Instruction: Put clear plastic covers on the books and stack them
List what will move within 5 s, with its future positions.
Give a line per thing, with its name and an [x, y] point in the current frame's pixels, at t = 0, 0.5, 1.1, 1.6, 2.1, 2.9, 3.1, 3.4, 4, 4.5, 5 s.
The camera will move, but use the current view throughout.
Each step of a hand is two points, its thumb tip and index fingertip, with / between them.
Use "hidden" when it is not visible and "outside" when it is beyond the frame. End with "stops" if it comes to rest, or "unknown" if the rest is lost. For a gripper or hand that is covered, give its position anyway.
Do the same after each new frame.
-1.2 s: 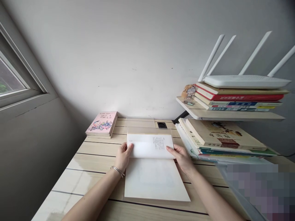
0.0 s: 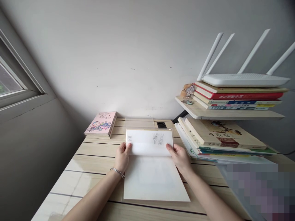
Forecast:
beige illustrated paperback book: [152, 166] [152, 165] [152, 164] [152, 164] [151, 165] [152, 174] [153, 173] [152, 168] [153, 175] stops
clear plastic book cover: [149, 131] [150, 132] [149, 132] [149, 132] [149, 134] [149, 152] [151, 148] [150, 142] [153, 173] [154, 175] [153, 176]
left hand: [131, 143]/[129, 149] [133, 145]/[132, 145] [132, 143]/[130, 148] [132, 144]/[133, 144] [136, 150]/[134, 141] [133, 156]/[135, 156] [134, 151]/[136, 151] [135, 148]/[134, 146] [126, 177]/[140, 170] outside/[154, 195] [142, 173]/[145, 163]
right hand: [166, 144]/[166, 149] [166, 147]/[165, 148] [166, 145]/[166, 149] [166, 144]/[164, 147] [165, 151]/[163, 144] [170, 157]/[169, 155] [169, 150]/[170, 152] [167, 147]/[168, 148] [187, 174]/[173, 172] [193, 195]/[173, 184] [177, 205]/[169, 194]

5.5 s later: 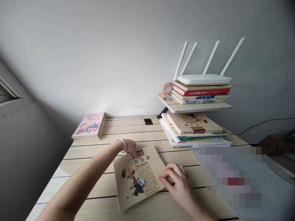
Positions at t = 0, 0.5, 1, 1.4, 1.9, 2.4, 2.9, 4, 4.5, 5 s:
beige illustrated paperback book: [139, 176] [136, 158] [134, 155] [132, 155] [132, 158] [133, 158] [134, 157] [126, 165] [130, 163] [128, 166]
clear plastic book cover: [139, 174] [137, 156] [136, 152] [135, 153] [135, 155] [135, 157] [137, 154] [135, 162] [138, 162] [138, 142]
left hand: [140, 159]/[134, 154] [127, 143]/[122, 143] [140, 166]/[139, 152] [140, 177]/[139, 160] [125, 145]/[121, 149] [128, 150]/[126, 147] [127, 151]/[127, 146] [123, 164]/[126, 159] [122, 164]/[127, 160] [123, 146]/[119, 143]
right hand: [162, 176]/[167, 182] [156, 154]/[156, 151] [144, 152]/[142, 144] [142, 142]/[139, 136] [143, 148]/[142, 145] [145, 148]/[145, 145] [147, 148]/[143, 148] [148, 177]/[140, 168] [161, 166]/[152, 162] [154, 136]/[154, 136]

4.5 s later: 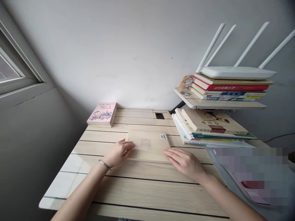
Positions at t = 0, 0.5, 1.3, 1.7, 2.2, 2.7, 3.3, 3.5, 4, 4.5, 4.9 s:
clear plastic book cover: [147, 151] [149, 133] [148, 136] [144, 136] [156, 137] [152, 132] [145, 134] [147, 134] [147, 132] [148, 126] [150, 120]
left hand: [132, 150]/[137, 148] [134, 134]/[130, 131] [135, 135]/[133, 129] [136, 134]/[133, 132] [135, 134]/[133, 134] [136, 133]/[136, 134] [136, 134]/[137, 138] [135, 133]/[137, 138] [137, 135]/[137, 139] [133, 122]/[134, 128] [135, 112]/[133, 116]
right hand: [170, 158]/[162, 153] [166, 129]/[166, 129] [166, 135]/[164, 135] [143, 141]/[143, 138] [139, 136]/[140, 141] [141, 141]/[142, 138] [151, 133]/[152, 133] [154, 137]/[156, 132] [160, 125]/[158, 128] [165, 119]/[165, 122] [164, 104]/[167, 102]

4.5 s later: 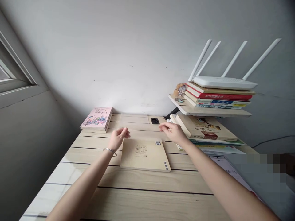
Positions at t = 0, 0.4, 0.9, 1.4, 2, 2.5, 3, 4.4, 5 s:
beige illustrated paperback book: [144, 155] [144, 155] [143, 151] [150, 161] [149, 174] [149, 173] [150, 170] stops
clear plastic book cover: [143, 133] [145, 126] [144, 128] [142, 133] [143, 140] [144, 138] [147, 130] [145, 132] [146, 134]
left hand: [128, 128]/[129, 134] [131, 118]/[129, 122] [131, 128]/[127, 129] [131, 141]/[127, 136] [131, 146]/[125, 141] [131, 143]/[126, 138] [133, 129]/[133, 127] [129, 127]/[132, 128] [129, 130]/[130, 132]
right hand: [161, 126]/[160, 129] [159, 110]/[162, 108] [148, 166]/[139, 159] [156, 188]/[144, 179] [156, 198]/[150, 187] [156, 190]/[152, 193] [148, 139]/[148, 141] [133, 161]/[132, 152] [133, 161]/[131, 151]

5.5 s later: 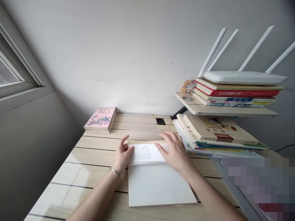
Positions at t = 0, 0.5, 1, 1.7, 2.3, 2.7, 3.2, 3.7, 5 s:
beige illustrated paperback book: [155, 174] [156, 174] [152, 172] [145, 168] [145, 169] [146, 169] [146, 169] [145, 168] [149, 166]
clear plastic book cover: [147, 136] [148, 133] [148, 135] [144, 133] [145, 132] [145, 133] [145, 132] [144, 131] [147, 130]
left hand: [135, 146]/[129, 136] [135, 144]/[128, 135] [132, 142]/[126, 132] [130, 141]/[122, 132] [131, 143]/[122, 130] [130, 142]/[123, 130] [129, 141]/[123, 131] [127, 141]/[123, 136] [128, 139]/[126, 139]
right hand: [157, 144]/[158, 136] [168, 143]/[173, 149] [166, 144]/[174, 148] [165, 143]/[170, 143] [165, 145]/[166, 138] [165, 144]/[165, 142] [165, 145]/[165, 143] [164, 145]/[167, 153] [166, 144]/[171, 153]

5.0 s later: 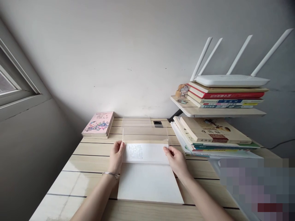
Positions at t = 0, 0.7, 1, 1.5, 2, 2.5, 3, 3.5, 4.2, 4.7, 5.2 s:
left hand: [127, 144]/[125, 145] [130, 146]/[128, 145] [131, 149]/[130, 149] [131, 148]/[130, 150] [128, 148]/[126, 154] [131, 149]/[130, 152] [130, 148]/[130, 150] [133, 151]/[131, 153] [134, 150]/[132, 149] [133, 151]/[131, 151] [135, 152]/[132, 145]

